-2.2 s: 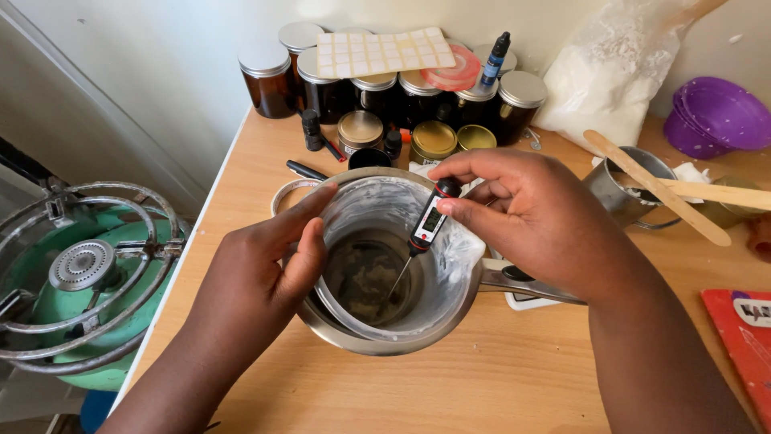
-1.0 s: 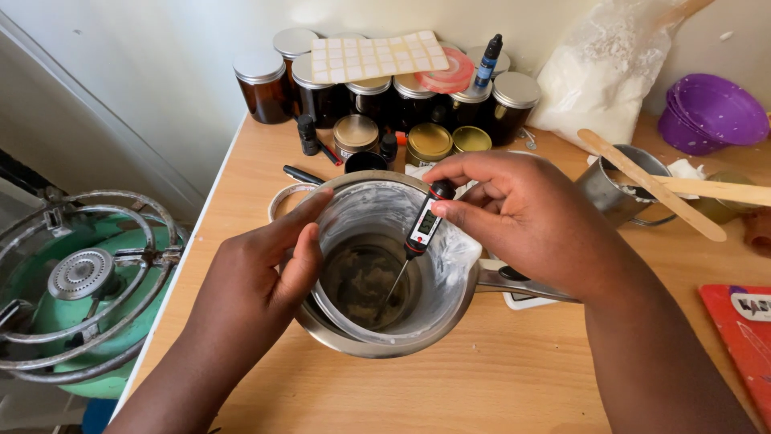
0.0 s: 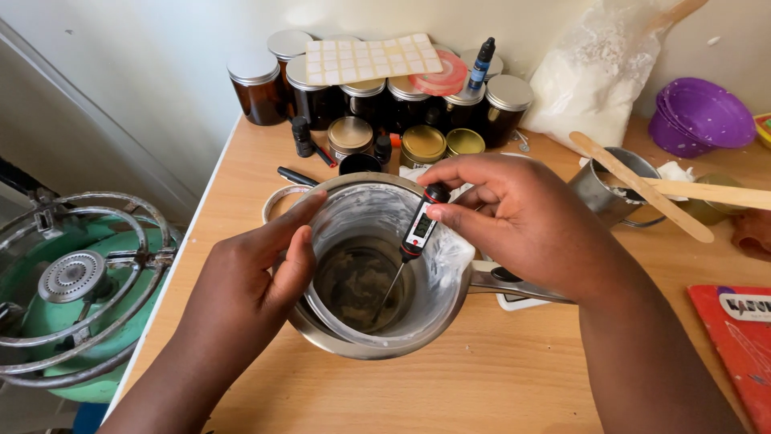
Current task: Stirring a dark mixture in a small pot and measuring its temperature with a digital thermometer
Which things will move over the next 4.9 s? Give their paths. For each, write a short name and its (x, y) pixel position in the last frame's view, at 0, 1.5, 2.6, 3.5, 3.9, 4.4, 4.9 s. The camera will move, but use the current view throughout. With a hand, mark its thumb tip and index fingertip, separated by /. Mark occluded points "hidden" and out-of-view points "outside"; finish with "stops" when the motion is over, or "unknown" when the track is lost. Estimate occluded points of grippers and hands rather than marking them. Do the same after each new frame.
left hand: (307, 236)/(326, 198) (306, 229)/(324, 201) (284, 222)/(312, 217) (272, 250)/(308, 218) stops

